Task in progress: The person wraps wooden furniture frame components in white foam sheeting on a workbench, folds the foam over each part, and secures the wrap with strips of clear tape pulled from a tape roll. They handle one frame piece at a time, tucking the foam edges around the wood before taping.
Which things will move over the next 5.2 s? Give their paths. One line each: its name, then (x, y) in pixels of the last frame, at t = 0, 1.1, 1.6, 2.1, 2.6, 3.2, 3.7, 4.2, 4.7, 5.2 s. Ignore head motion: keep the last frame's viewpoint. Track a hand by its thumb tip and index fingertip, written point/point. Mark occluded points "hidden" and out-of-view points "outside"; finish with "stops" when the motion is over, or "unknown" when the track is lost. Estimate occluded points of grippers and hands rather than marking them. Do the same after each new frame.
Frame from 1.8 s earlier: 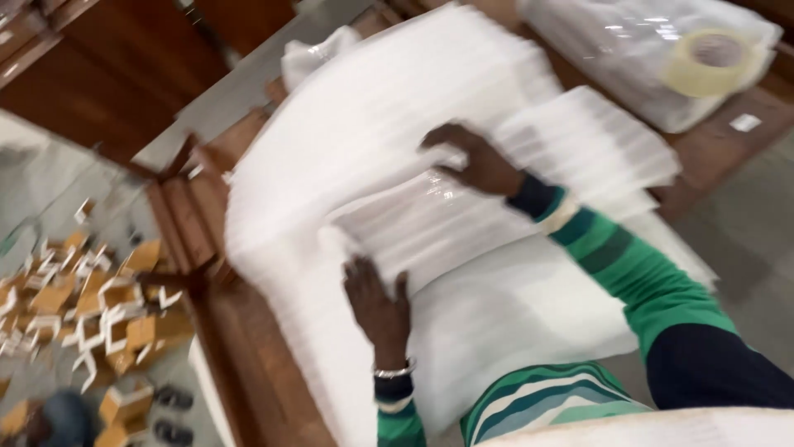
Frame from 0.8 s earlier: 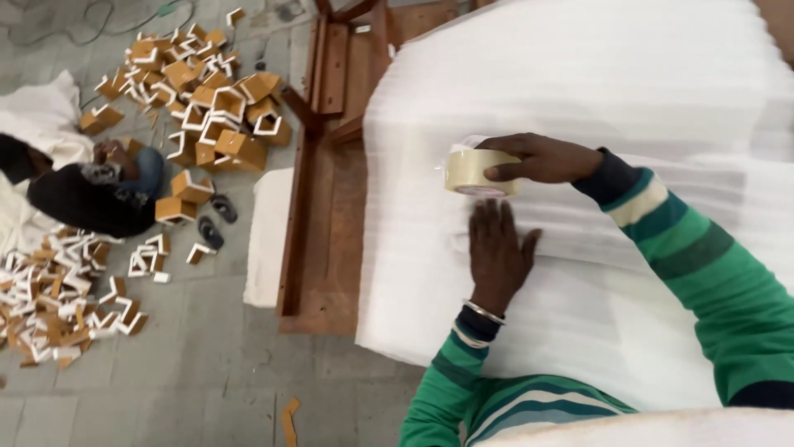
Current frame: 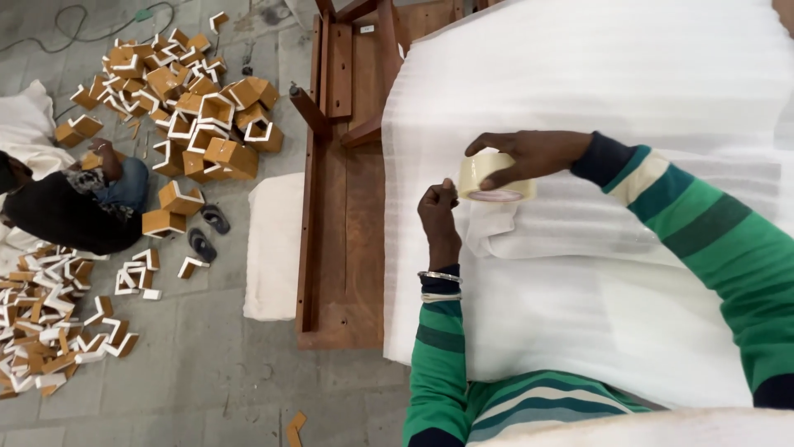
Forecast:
roll of clear tape: (496, 178) (548, 174) (737, 189) (711, 191) (784, 182) stops
foam-wrapped wooden frame piece: (608, 211) (608, 211) (608, 211) (608, 211) (563, 191) (565, 193) (565, 192) (557, 198) (548, 195) (538, 201)
left hand: (448, 179)/(454, 192) (529, 217)/(482, 171) (541, 211)/(488, 168) (626, 207)/(607, 168) (729, 257)/(721, 226) (713, 250)/(716, 220) (695, 238)/(696, 202) (707, 199)/(692, 200) (711, 216)/(706, 212) (693, 238)/(693, 216)
right hand: (481, 187)/(472, 157) (516, 186)/(496, 165) (679, 190)/(660, 171) (708, 184)/(706, 174) (704, 228)/(693, 216) (704, 208)/(706, 194) (722, 264)/(720, 231) (720, 233)/(717, 224) (686, 216)/(730, 168) (700, 218)/(704, 203)

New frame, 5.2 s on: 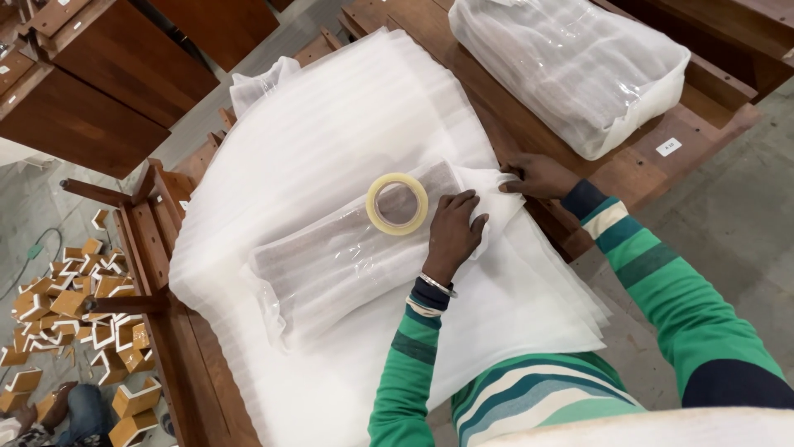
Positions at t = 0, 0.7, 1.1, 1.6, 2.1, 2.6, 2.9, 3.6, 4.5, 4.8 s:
roll of clear tape: (397, 204) (397, 204) (397, 204) (384, 213) (374, 215) (406, 217) (478, 200) hidden (522, 168) (510, 190)
left hand: (486, 217)/(478, 199) (484, 244)/(471, 223) (518, 248)/(500, 215) (498, 244)/(479, 214) (495, 238)/(475, 209) (488, 234)/(467, 211) (489, 236)/(467, 212) (491, 239)/(470, 217) (448, 212)/(432, 192) (484, 189)/(477, 182)
right hand: (501, 189)/(504, 171) (449, 198)/(448, 190) (440, 197)/(447, 192) (405, 181)/(408, 166) (406, 217)/(371, 174) (443, 213)/(412, 209) (497, 190)/(477, 193) (486, 192)/(485, 184) (488, 193)/(487, 182) (491, 199)/(479, 176)

